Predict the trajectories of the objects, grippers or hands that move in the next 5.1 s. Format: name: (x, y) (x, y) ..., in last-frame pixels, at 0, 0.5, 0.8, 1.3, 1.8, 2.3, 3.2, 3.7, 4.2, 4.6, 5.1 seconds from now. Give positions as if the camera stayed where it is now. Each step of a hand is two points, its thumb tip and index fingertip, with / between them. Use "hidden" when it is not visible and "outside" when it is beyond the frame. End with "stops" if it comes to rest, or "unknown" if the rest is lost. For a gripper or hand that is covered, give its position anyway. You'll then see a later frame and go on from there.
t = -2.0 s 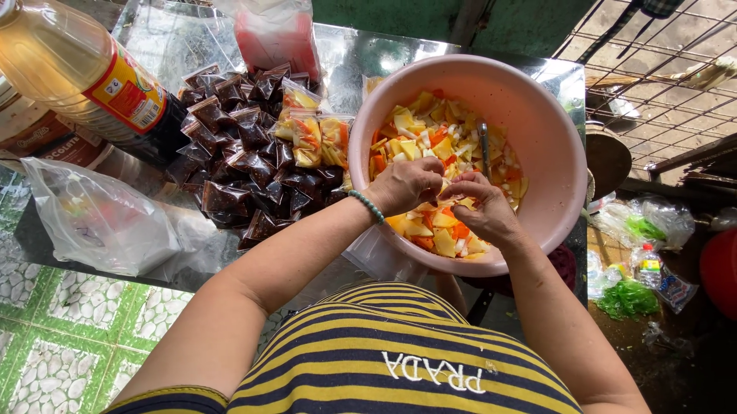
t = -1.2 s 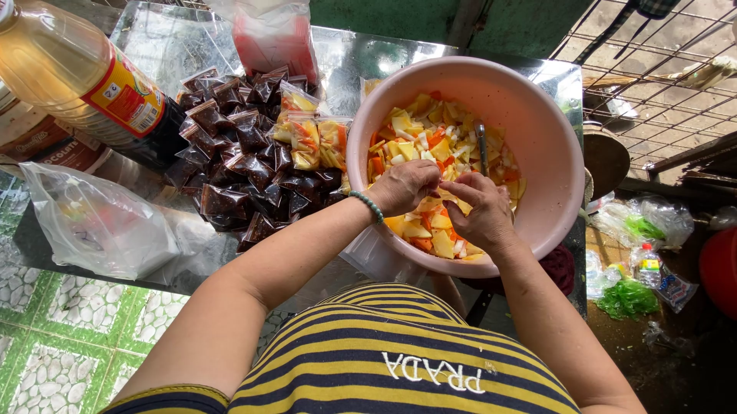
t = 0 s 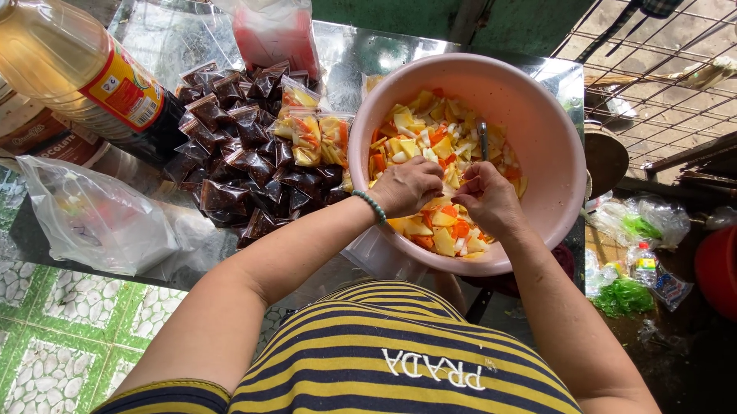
small clear zip bag of pickled vegetables: (440, 204) (439, 204) (434, 203) (432, 206) (432, 207) (434, 207) (426, 160) (332, 104) (336, 81) stops
small clear zip bag of pickled vegetables: hidden hidden hidden hidden hidden hidden hidden hidden (336, 192) (394, 180) (403, 184)
left hand: (438, 195)/(436, 193) (435, 191)/(442, 185) (429, 187)/(444, 154) (420, 188)/(426, 183) (427, 190)/(430, 188) (434, 189)/(426, 190) (403, 132)/(404, 138) (337, 204)/(330, 205) (330, 180)/(327, 181) (396, 185)/(376, 172) (401, 180)/(409, 179)
right hand: (456, 198)/(466, 178) (453, 197)/(455, 182) (450, 198)/(455, 180) (448, 202)/(447, 183) (441, 199)/(444, 186) (442, 193)/(445, 174) (480, 188)/(486, 181) (458, 200)/(460, 197) (423, 197)/(426, 187) (417, 186)/(413, 171) (418, 197)/(415, 181)

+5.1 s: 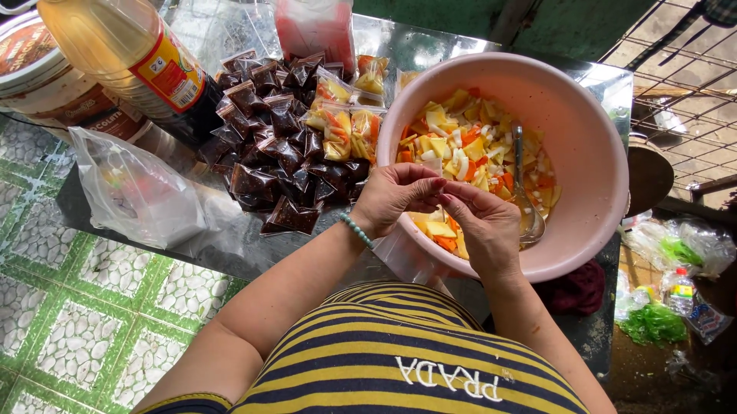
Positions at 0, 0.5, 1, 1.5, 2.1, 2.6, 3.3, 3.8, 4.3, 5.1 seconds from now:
small clear zip bag of pickled vegetables: (433, 184) (429, 183) (429, 178) (430, 194) (454, 190) (457, 182) (463, 181) (464, 174) (460, 176) (461, 183)
large metal spoon: (518, 184) (518, 184) (518, 184) (518, 184) (518, 184) (522, 171) (574, 163) (610, 147) (573, 169) (567, 197)
left hand: (431, 180)/(439, 179) (433, 183)/(438, 183) (432, 182)/(437, 185) (439, 203)/(439, 209) (445, 205)/(454, 196) (451, 197)/(446, 189) (457, 196)/(450, 189) (465, 181)/(456, 177) (469, 177)/(459, 170) (457, 188)/(448, 180)
right hand: (447, 199)/(445, 182) (449, 195)/(445, 181) (449, 194)/(446, 180) (456, 189)/(456, 179) (472, 179)/(466, 174) (511, 174)/(517, 173) (570, 156)/(557, 161) (640, 134)/(611, 147) (563, 159)/(558, 157) (563, 182)/(573, 195)

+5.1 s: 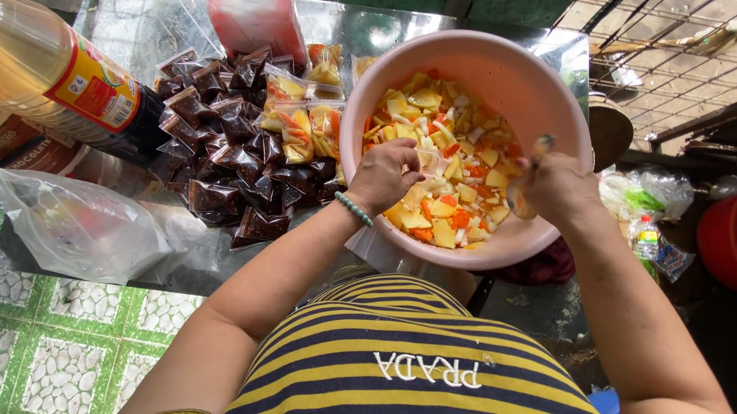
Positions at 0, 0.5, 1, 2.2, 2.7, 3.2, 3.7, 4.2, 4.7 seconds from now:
small clear zip bag of pickled vegetables: (426, 173) (424, 172) (429, 175) (427, 189) (419, 182) (427, 184) (431, 180) (435, 187) (429, 196)
large metal spoon: (529, 179) (555, 181) (565, 147) (531, 178) (541, 188) (547, 170) (531, 201) (538, 221) (538, 221)
left hand: (423, 178)/(413, 171) (423, 183)/(413, 173) (429, 176)/(421, 169) (421, 195)/(416, 190) (411, 185)/(410, 180) (422, 193)/(420, 186) (420, 197)/(418, 190) (428, 210)/(424, 202) (429, 204)/(428, 193)
right hand: (525, 158)/(536, 170) (565, 156)/(546, 174) (583, 124)/(560, 133) (529, 158)/(538, 176) (562, 162)/(545, 180) (569, 162)/(549, 166) (543, 189)/(541, 187) (469, 181)/(471, 165) (449, 199)/(435, 188)

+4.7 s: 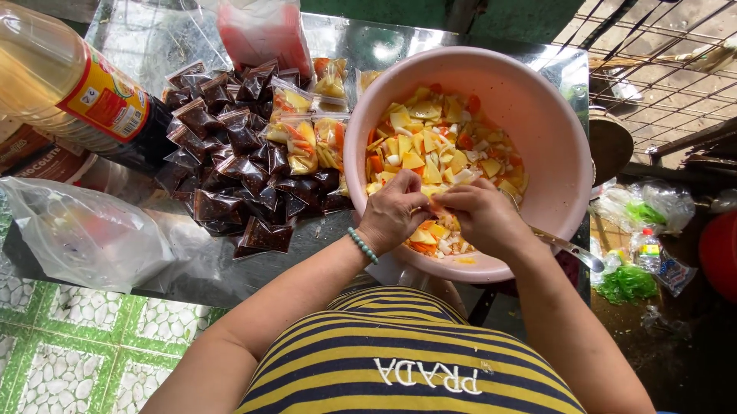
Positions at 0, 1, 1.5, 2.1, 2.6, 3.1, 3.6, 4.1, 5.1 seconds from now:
left hand: (433, 217)/(432, 206) (416, 199)/(418, 199) (440, 221)/(443, 214) (432, 206)/(431, 203) (436, 209)/(436, 205) (430, 203)/(432, 201) (432, 203)/(429, 198) (428, 200)/(438, 184) (427, 201)/(412, 181)
right hand: (453, 213)/(439, 202) (452, 210)/(450, 208) (457, 212)/(454, 209) (449, 219)/(444, 209) (452, 217)/(450, 204) (450, 213)/(446, 204) (455, 211)/(462, 194) (451, 208)/(454, 195) (436, 205)/(442, 187)

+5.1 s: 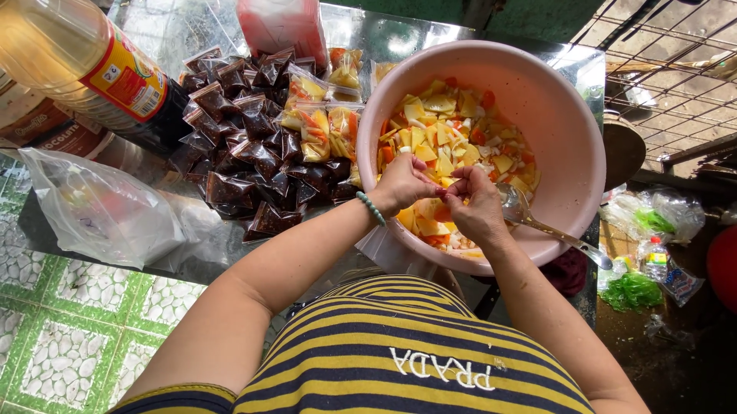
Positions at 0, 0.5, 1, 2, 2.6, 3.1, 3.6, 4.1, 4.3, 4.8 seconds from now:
small clear zip bag of pickled vegetables: (435, 208) (433, 205) (356, 88) (361, 74) stops
small clear zip bag of pickled vegetables: hidden hidden hidden (342, 186) (378, 178) (386, 186) (387, 183) (398, 190) (405, 182) (438, 174)
left hand: (438, 191)/(424, 170) (427, 173)/(416, 154) (336, 59)/(301, 51) (333, 192)/(331, 196) (386, 187)/(389, 187) (394, 187)/(395, 187) (391, 189)/(394, 188) (402, 189)/(405, 201) (412, 189)/(411, 202) (436, 201)/(438, 180)
right hand: (447, 195)/(454, 177) (459, 209)/(463, 199) (470, 187)/(478, 173) (431, 192)/(434, 179) (392, 202)/(390, 184) (403, 200)/(396, 188) (404, 197)/(394, 191) (414, 183)/(416, 179) (427, 173)/(432, 165) (454, 174)/(453, 172)

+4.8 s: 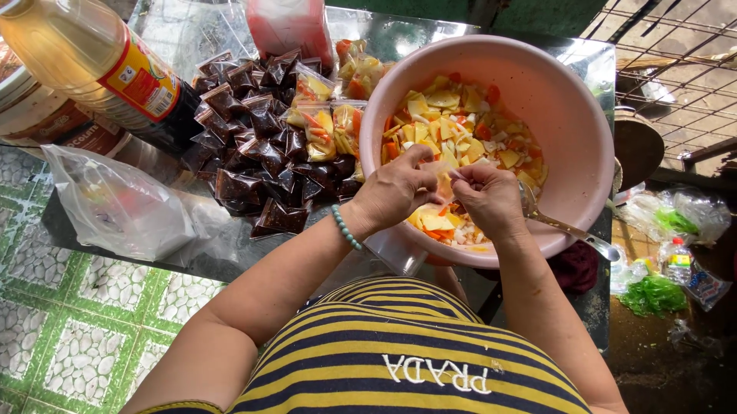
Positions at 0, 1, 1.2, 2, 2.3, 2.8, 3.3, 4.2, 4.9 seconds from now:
small clear zip bag of pickled vegetables: (438, 179) (430, 178) (435, 179) (441, 177) (431, 188) (421, 186) (427, 180) (432, 186) (429, 181)
large metal spoon: (550, 222) (549, 194) (545, 209) (564, 174) (512, 186) (485, 192) (553, 176) (548, 179) (532, 183)
left hand: (436, 206)/(437, 185) (429, 193)/(415, 186) (430, 192)/(418, 187) (440, 188)/(429, 182) (440, 178)/(436, 167) (428, 181)/(418, 172) (426, 192)/(416, 183) (429, 186)/(427, 180) (434, 164)/(435, 163)
right hand: (455, 178)/(454, 177) (552, 181)/(553, 184) (552, 190)/(542, 199) (609, 164)/(579, 173) (530, 193)/(521, 188) (497, 203)/(492, 195) (561, 167)/(558, 171) (590, 170)/(564, 176) (560, 185)/(543, 180)

